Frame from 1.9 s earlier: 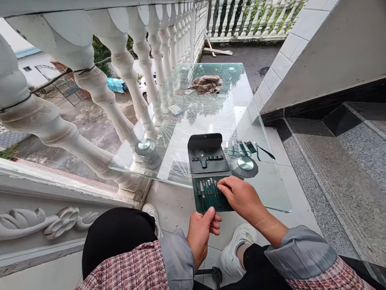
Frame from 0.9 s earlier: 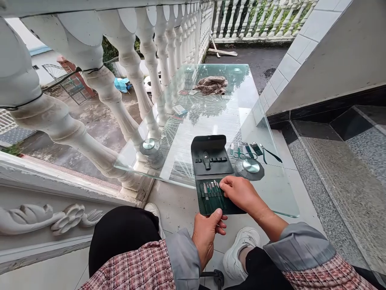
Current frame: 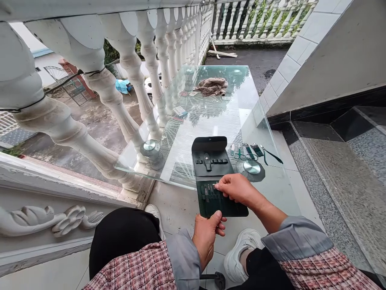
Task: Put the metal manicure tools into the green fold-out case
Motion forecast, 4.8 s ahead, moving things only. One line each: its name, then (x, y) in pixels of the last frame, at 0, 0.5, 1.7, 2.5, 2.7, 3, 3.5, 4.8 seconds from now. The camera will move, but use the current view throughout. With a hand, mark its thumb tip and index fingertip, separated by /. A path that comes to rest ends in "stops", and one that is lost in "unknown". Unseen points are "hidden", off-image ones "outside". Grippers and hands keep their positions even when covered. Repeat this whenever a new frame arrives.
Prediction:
pair of slim green manicure tools: (218, 193) (222, 191) (248, 185) (249, 192) stops
slim green manicure tool: hidden hidden hidden hidden hidden (220, 192) (221, 191) (240, 185)
left hand: (224, 211)/(222, 216) (224, 213)/(222, 218) (213, 204)/(218, 221) (213, 203)/(219, 219) (217, 205)/(220, 217) (226, 211)/(222, 211) (223, 211)/(220, 211) (224, 209)/(219, 208)
right hand: (215, 186)/(220, 190) (218, 180)/(224, 186) (249, 171)/(252, 177) (245, 176)/(247, 179) (231, 182)/(232, 186) (224, 184)/(222, 190) (223, 182)/(222, 189) (239, 176)/(240, 181)

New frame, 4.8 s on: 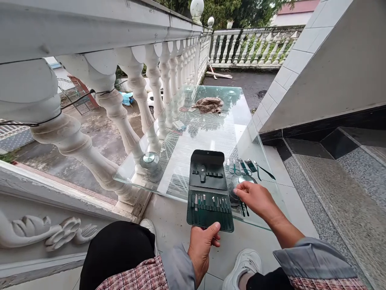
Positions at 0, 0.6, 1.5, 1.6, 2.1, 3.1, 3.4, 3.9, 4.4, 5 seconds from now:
slim green manicure pick: hidden (220, 203) (217, 205) (218, 201) (249, 198) hidden hidden hidden hidden hidden
thin metal manicure tool: hidden hidden hidden hidden (218, 204) (219, 204) (223, 193) (239, 202) hidden hidden
left hand: (220, 224)/(216, 224) (222, 224)/(215, 220) (223, 224)/(215, 219) (222, 223)/(215, 221) (222, 222)/(217, 234) (222, 224)/(213, 221) (221, 225)/(214, 224) (220, 222)/(214, 228) (226, 226)/(220, 224) (224, 226)/(217, 223)
right hand: (234, 190)/(236, 196) (222, 194)/(221, 200) (214, 196)/(217, 201) (216, 191)/(218, 195) (252, 186)/(257, 192) (218, 196)/(221, 201) (225, 184)/(228, 189) (241, 187)/(248, 194) (225, 194)/(224, 201) (218, 200)/(221, 202)

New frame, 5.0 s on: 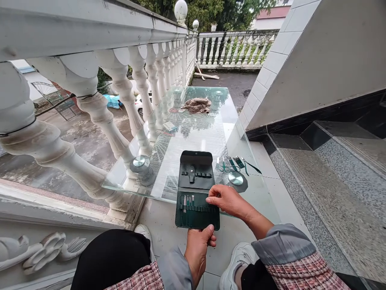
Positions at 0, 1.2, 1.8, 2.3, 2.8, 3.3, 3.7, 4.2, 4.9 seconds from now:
bunch of thin green manicure picks: (211, 205) (215, 202) (229, 186) (233, 199) (231, 199) hidden hidden hidden hidden
left hand: (216, 225)/(210, 222) (214, 222)/(214, 233) (210, 220)/(210, 235) (211, 218)/(211, 230) (206, 218)/(205, 220) (190, 211)/(189, 210) (193, 214)/(190, 210) (196, 216)/(192, 212) (189, 212)/(195, 216)
right hand: (209, 199)/(213, 201) (212, 191)/(216, 194) (229, 174)/(235, 179) (232, 189)/(238, 192) (232, 185)/(233, 187) (216, 187)/(214, 187) (196, 194)/(193, 195) (191, 199)/(190, 200) (193, 190)/(195, 191)

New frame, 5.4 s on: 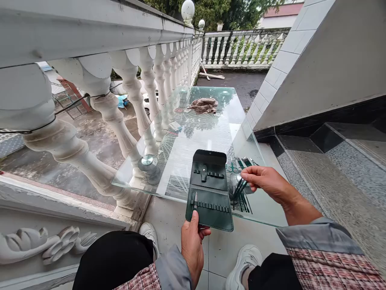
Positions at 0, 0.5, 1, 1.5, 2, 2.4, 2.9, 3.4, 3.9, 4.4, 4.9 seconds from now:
flat metal nail file: (195, 201) (195, 201) (195, 201) (202, 203) (203, 204) (203, 203) (202, 203) hidden hidden hidden hidden
bunch of green-handled cuticle tools: (239, 188) (247, 198) (243, 198) stops
left hand: (198, 210)/(204, 217) (206, 211)/(206, 214) (198, 209)/(200, 209) (201, 212)/(202, 209) (198, 211)/(205, 215) (198, 212)/(205, 216) (198, 211)/(205, 218) (200, 212)/(207, 219) (201, 213)/(208, 220) (201, 213)/(208, 223) (202, 214)/(208, 224)
right hand: (239, 176)/(242, 178) (248, 188)/(248, 190) (213, 193)/(208, 190) (199, 193)/(200, 195) (200, 194)/(201, 196) (200, 194)/(198, 194) (200, 188)/(198, 190) (199, 194)/(199, 193) (201, 194)/(200, 197) stops

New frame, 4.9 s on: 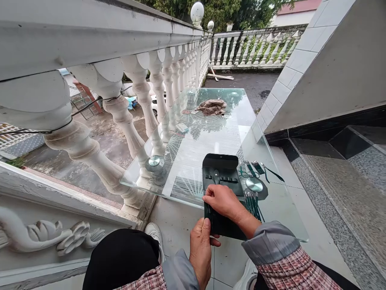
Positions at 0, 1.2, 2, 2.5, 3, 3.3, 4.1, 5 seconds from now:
green fold-out case: (223, 194) (224, 195) (226, 197) (223, 194) (224, 195) (226, 196) (216, 191) (216, 193)
left hand: (209, 217)/(215, 228) (210, 218)/(216, 228) (210, 219)/(217, 229) (209, 217)/(215, 225) (211, 218)/(216, 228) (214, 220)/(219, 231) (205, 215)/(210, 220) (204, 214)/(208, 222)
right hand: (206, 197)/(209, 201) (214, 197)/(209, 198) (212, 189)/(214, 194) (210, 199)/(216, 208) (212, 203)/(213, 208) (214, 184)/(216, 192) (246, 189)/(251, 197) (238, 187)/(245, 196)

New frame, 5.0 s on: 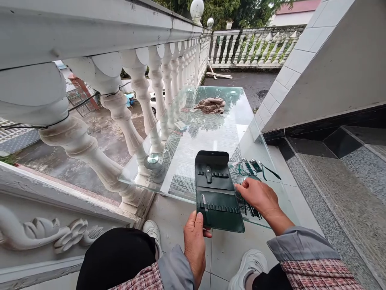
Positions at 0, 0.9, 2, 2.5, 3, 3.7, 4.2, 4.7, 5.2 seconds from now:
flat metal nail file: (205, 204) (207, 206) (208, 225) (236, 207) (267, 202) (261, 206) stops
left hand: (203, 211)/(207, 219) (205, 212)/(207, 222) (204, 211)/(205, 221) (210, 211)/(208, 212) (210, 212)/(206, 213) (228, 225)/(226, 232) (199, 168)/(198, 172) (211, 190)/(210, 187) (212, 190)/(210, 188)
right hand: (236, 185)/(243, 193) (213, 220)/(218, 230) (213, 243)/(223, 250) (232, 220)/(245, 233) (262, 209)/(276, 224) (274, 198)/(273, 199) (260, 182)/(258, 187) (255, 178)/(255, 184) (254, 180)/(252, 185)

